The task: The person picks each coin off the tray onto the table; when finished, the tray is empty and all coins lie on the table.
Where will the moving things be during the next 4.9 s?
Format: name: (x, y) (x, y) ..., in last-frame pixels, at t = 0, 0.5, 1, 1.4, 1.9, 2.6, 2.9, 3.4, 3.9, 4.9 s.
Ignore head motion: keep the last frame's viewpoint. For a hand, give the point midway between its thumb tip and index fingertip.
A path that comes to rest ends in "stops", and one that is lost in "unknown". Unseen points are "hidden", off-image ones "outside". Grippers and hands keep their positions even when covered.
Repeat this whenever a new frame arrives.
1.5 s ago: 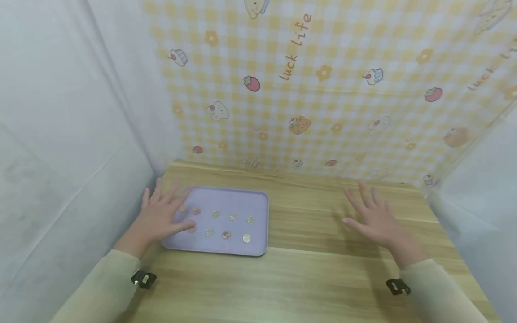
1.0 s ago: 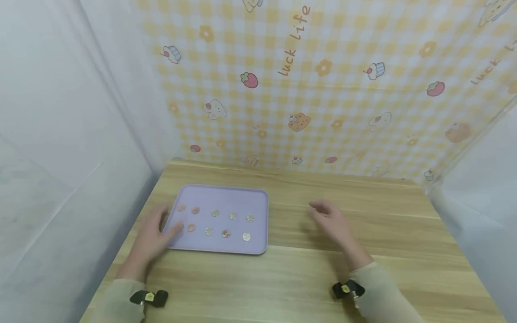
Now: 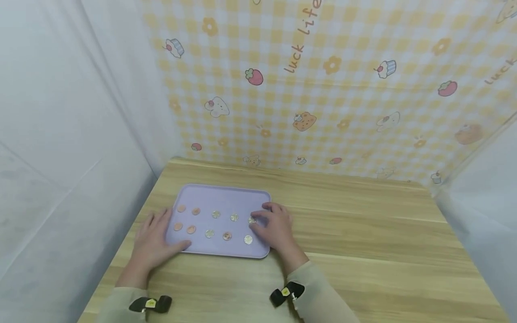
silver coin: (252, 221) (252, 222) (251, 222) (252, 221) (263, 219) (298, 219) stops
right hand: (248, 221) (248, 223) (248, 223) (247, 223) (258, 220) (292, 220) (292, 220) (294, 220) (294, 219) (245, 239)

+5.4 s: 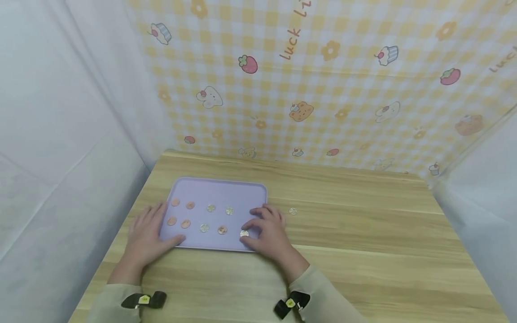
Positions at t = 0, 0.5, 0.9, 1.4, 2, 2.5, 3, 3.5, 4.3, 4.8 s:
silver coin: (244, 233) (245, 234) (245, 236) (245, 234) (260, 228) (284, 233) (298, 233) (294, 233) (292, 232) hidden
right hand: (239, 237) (240, 239) (240, 239) (238, 240) (253, 231) (279, 236) (292, 236) (291, 237) (289, 233) (276, 221)

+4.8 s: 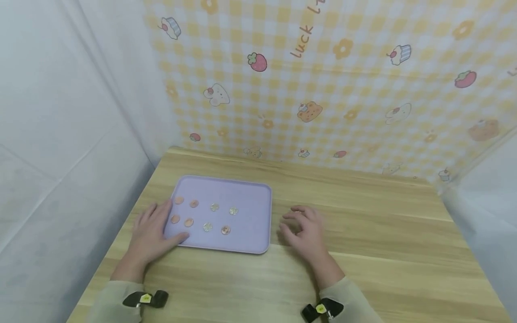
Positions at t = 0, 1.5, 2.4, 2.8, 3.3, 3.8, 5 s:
silver coin: (233, 211) (233, 212) (236, 215) (238, 213) (241, 212) (239, 212) (294, 211)
right hand: (281, 223) (229, 212) (232, 218) (233, 215) (235, 214) (233, 215) (289, 212)

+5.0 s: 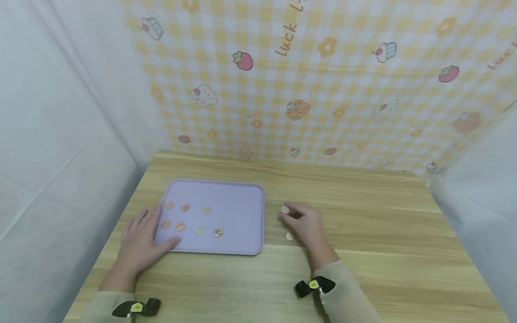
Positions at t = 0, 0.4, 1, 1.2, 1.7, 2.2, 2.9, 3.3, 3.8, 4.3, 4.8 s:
silver coin: (284, 210) (298, 211) (306, 213) (308, 212) (309, 212) hidden hidden (312, 212) stops
right hand: (280, 211) (292, 213) (303, 214) (306, 215) (307, 214) (307, 211) (270, 213) (249, 215) (227, 222) (215, 230) (214, 234)

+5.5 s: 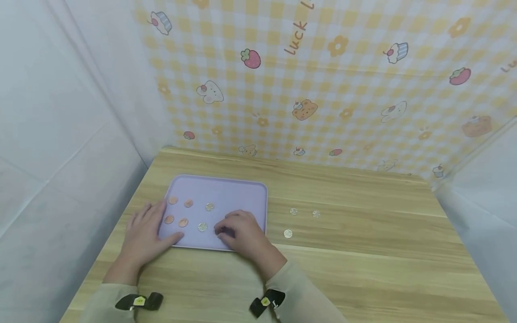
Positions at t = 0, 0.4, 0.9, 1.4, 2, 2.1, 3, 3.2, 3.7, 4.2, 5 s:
copper coin: (218, 231) (222, 229) (228, 221) (248, 219) (284, 223) (290, 224) (321, 231) (318, 232) stops
right hand: (212, 234) (216, 236) (221, 222) (240, 221) (277, 226) (283, 226) (317, 235) (315, 237) (314, 238) (314, 238) (319, 227)

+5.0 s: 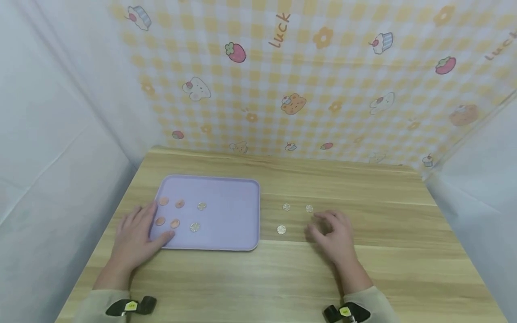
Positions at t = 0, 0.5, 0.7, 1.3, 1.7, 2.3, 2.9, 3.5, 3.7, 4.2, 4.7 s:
right hand: (310, 223) (280, 208) (264, 205) (234, 210) (203, 223) (189, 228) (193, 235) (193, 234) (190, 237) (189, 235) (193, 228)

